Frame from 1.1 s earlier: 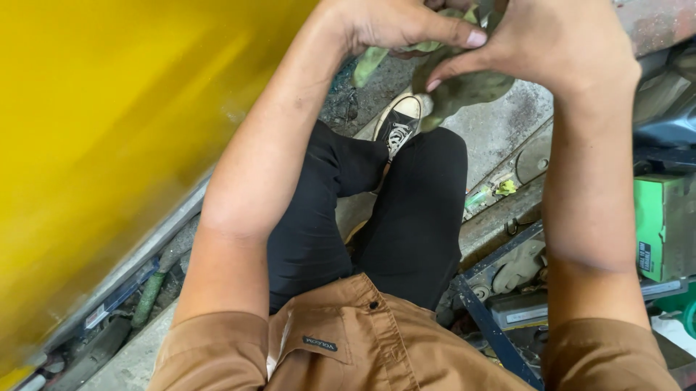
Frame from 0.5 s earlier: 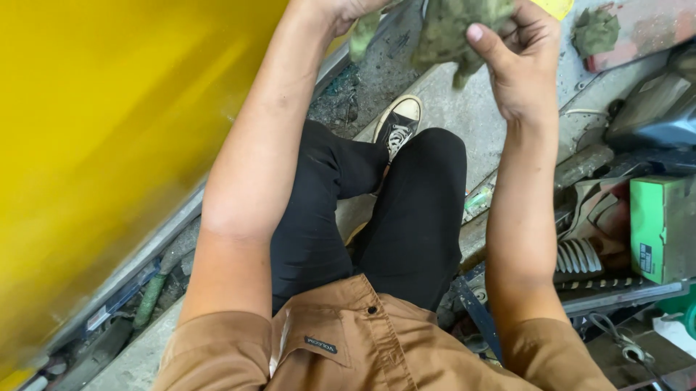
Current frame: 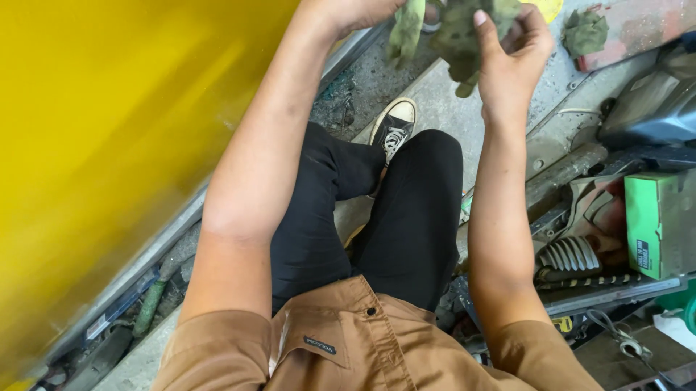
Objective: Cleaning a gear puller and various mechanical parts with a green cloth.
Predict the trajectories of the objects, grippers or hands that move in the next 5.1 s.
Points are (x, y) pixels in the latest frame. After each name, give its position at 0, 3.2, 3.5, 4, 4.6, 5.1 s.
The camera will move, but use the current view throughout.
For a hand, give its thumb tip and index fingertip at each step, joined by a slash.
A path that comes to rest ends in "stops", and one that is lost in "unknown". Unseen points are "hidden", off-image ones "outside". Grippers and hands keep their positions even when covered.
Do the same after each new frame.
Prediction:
green cloth: (457, 35) (434, 68) (359, 151) (319, 179) (317, 188) (323, 181)
right hand: (480, 15)/(496, 10) (493, 36)/(516, 23) (379, 158)/(430, 86) (342, 231)/(339, 220) (362, 218)/(350, 215) (376, 165)/(374, 156)

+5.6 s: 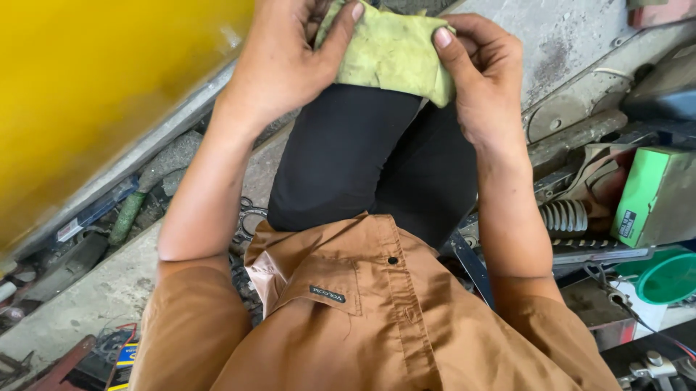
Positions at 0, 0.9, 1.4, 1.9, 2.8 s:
green cloth: (389, 52) (382, 54) (396, 45) outside (434, 64)
left hand: (353, 11)/(342, 15) (354, 119)/(349, 69) (405, 127)/(377, 61) outside (400, 107)/(427, 76)
right hand: (440, 37)/(435, 29) (482, 47)/(462, 6) (423, 24)/outside unknown

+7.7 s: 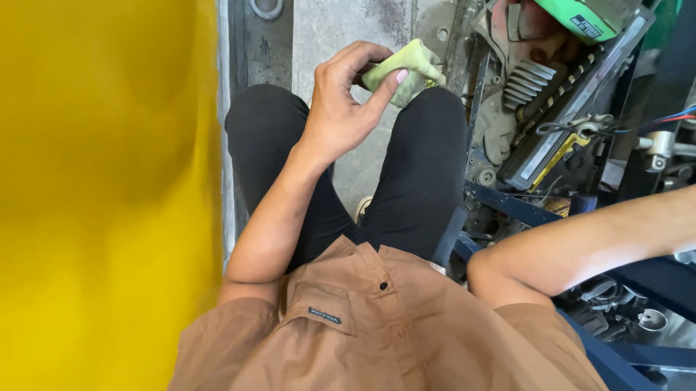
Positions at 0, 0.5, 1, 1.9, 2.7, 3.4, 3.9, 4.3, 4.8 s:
green cloth: (411, 70) (412, 73) (402, 90) (291, 66) (215, 81) (230, 96) (246, 43) (258, 39) (295, 40)
metal gear puller with threaded rod: hidden hidden hidden (207, 67) (189, 118) (171, 120) (188, 118) (219, 109) (232, 119)
left hand: (401, 72)/(392, 60) (403, 78)/(395, 64) (390, 90)/(385, 71) (279, 75)/(280, 60) (246, 133)/(200, 122) (210, 154)/(184, 128) (218, 172)/(203, 135) (261, 161)/(226, 135) (271, 162)/(226, 123)

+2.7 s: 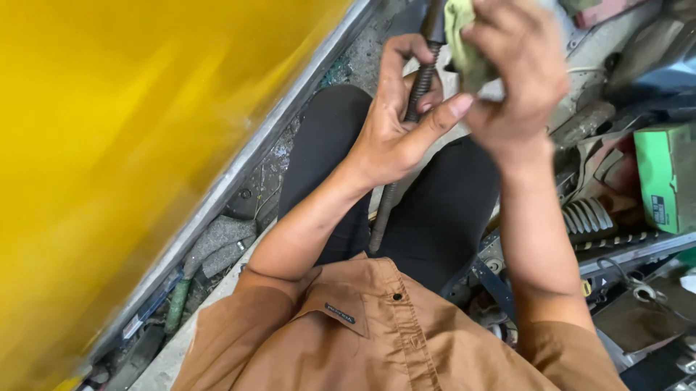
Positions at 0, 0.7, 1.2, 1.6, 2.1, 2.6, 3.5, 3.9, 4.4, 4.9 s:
green cloth: (465, 43) (462, 64) (514, 34) (588, 50) (597, 72) (553, 79) (490, 90) (469, 104) (479, 85) (453, 64)
metal gear puller with threaded rod: (430, 56) (427, 49) (454, 61) (476, 73) (470, 88) (500, 103) (455, 102) (446, 75) (449, 67) (485, 93)
left hand: (465, 107)/(432, 66) (438, 103)/(417, 61) (445, 125)/(434, 81) (475, 142)/(448, 95) (471, 147)/(456, 86) (466, 162)/(466, 118) (450, 138)/(446, 101) (444, 132)/(426, 100) (447, 117)/(424, 97) (409, 114)/(479, 109)
right hand: (475, 60)/(497, 29) (468, 93)/(471, 81) (521, 44)/(546, 26) (620, 41)/(657, 31) (629, 76)/(653, 46) outside/(646, 12) (476, 111)/(461, 90) (479, 123)/(464, 103) (472, 118)/(473, 103) (530, 58)/(492, 42)

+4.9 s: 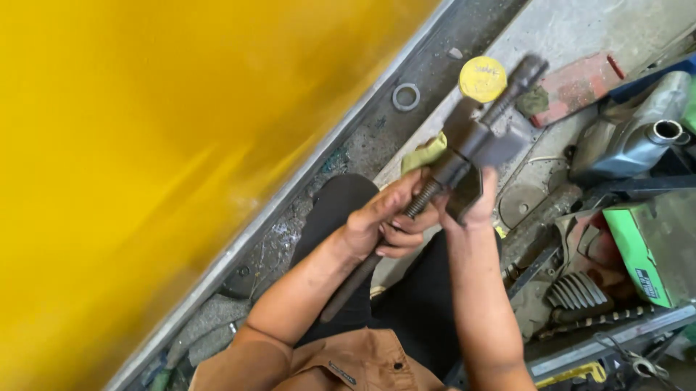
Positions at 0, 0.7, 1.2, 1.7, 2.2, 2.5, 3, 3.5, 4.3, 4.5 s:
green cloth: (426, 154) (464, 164) (508, 176) (445, 172) (402, 167) (440, 179) (467, 133) (467, 153) (434, 154) (426, 135)
metal gear puller with threaded rod: (444, 176) (427, 172) (416, 166) (415, 161) (412, 150) (413, 155) (414, 165) (424, 167) (438, 188) (441, 188)
left hand: (389, 191)/(443, 187) (434, 203)/(425, 169) (385, 167)/(426, 190) (365, 156)/(402, 203) (360, 152)/(401, 188) (383, 159)/(394, 203) (390, 178)/(389, 205) (394, 179)/(385, 210) (413, 200)/(452, 197) (413, 202)/(445, 211)
right hand: (484, 150)/(454, 139) (467, 146)/(453, 138) (522, 175)/(516, 171) (451, 194)/(440, 165) (426, 179)/(410, 151) (471, 186)/(452, 163) (475, 159)/(464, 139) (480, 130)/(475, 109) (477, 158)/(469, 152) (485, 147)/(469, 141)

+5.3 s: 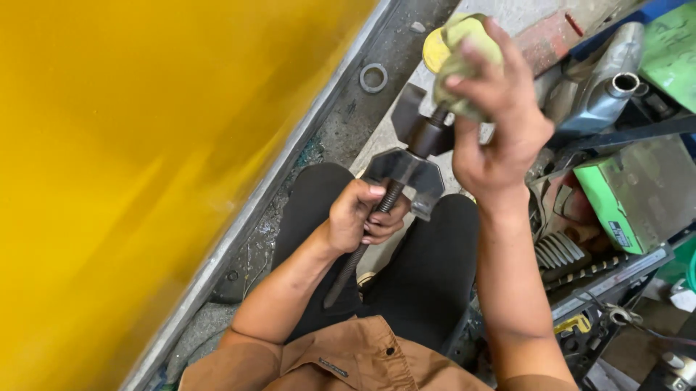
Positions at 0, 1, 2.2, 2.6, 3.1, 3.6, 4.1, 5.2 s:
green cloth: (468, 67) (486, 89) (416, 216) (377, 192) (366, 249) (414, 219) (379, 253) (399, 231)
metal gear puller with threaded rod: (402, 174) (414, 190) (379, 148) (365, 137) (320, 133) (345, 140) (403, 189) (412, 201)
left hand: (377, 185)/(368, 214) (377, 188)/(383, 224) (372, 144)/(412, 144) (345, 131)/(390, 110) (292, 128)/(337, 106) (310, 133)/(370, 121) (400, 184)/(424, 197) (424, 227)/(427, 195)
right hand: (480, 90)/(480, 74) (531, 78)/(524, 72) (414, 205)/(436, 195) (382, 200)/(382, 173) (378, 266)/(363, 237) (414, 222)/(401, 217) (397, 226)/(381, 211) (427, 199)/(391, 194)

